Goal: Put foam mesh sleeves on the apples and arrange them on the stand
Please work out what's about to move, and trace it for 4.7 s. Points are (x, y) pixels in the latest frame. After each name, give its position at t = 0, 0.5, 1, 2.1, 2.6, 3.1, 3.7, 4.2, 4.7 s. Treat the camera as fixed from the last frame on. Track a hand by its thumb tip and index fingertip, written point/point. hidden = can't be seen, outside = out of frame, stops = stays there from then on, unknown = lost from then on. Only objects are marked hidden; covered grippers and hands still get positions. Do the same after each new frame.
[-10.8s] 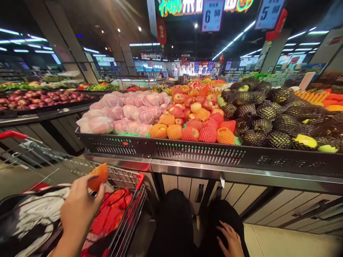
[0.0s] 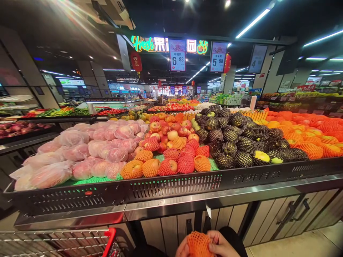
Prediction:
orange foam mesh sleeve: (199, 245) (201, 244) (188, 246) (159, 152) stops
red-yellow apple: (199, 248) (200, 249) (188, 253) (158, 154) stops
red foam mesh sleeve: hidden hidden hidden hidden hidden outside (172, 249) outside hidden
right hand: (210, 248)/(206, 247) (206, 236)/(204, 236) (198, 243)/(196, 238) (221, 246)/(225, 233) (218, 243)/(223, 231) (217, 244)/(223, 231) (193, 253)/(187, 248) outside unknown

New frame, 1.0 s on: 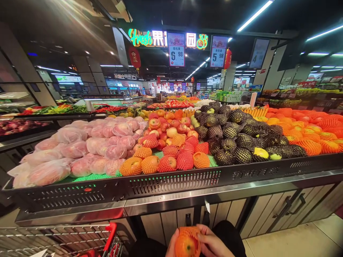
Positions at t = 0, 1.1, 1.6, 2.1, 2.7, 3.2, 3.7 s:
orange foam mesh sleeve: (188, 240) (158, 149) stops
red-yellow apple: (188, 246) (158, 151) stops
red foam mesh sleeve: hidden hidden hidden outside (172, 243) outside hidden
left hand: (180, 227)/(190, 234) (163, 151)/(158, 145) (75, 232)/(65, 249) outside (169, 240)/(170, 238) (185, 256)/(187, 242) (181, 177)/(185, 179)
right hand: (197, 237)/(195, 233) (219, 240)/(224, 227) (216, 237)/(222, 225) (216, 238)/(222, 226) (193, 247)/(187, 242) (202, 253)/(194, 250) unknown

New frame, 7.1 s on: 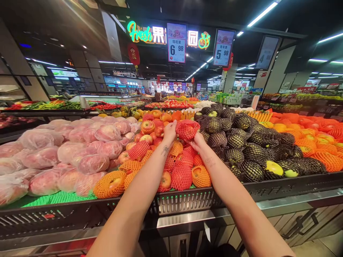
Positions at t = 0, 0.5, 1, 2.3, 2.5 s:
red foam mesh sleeve: (188, 130) (198, 129) (191, 134) (156, 126) (157, 126)
red apple: (188, 131) (200, 129) (190, 132) (156, 127) (156, 127)
left hand: (178, 117)/(179, 126) (192, 137)/(189, 130) (190, 142)/(191, 125) (157, 132)/(148, 121) (159, 133)/(146, 123)
right hand: (189, 129)/(189, 128) (200, 124)/(199, 127) (199, 123)/(194, 128) (191, 136)/(192, 132) (190, 141)/(189, 133)

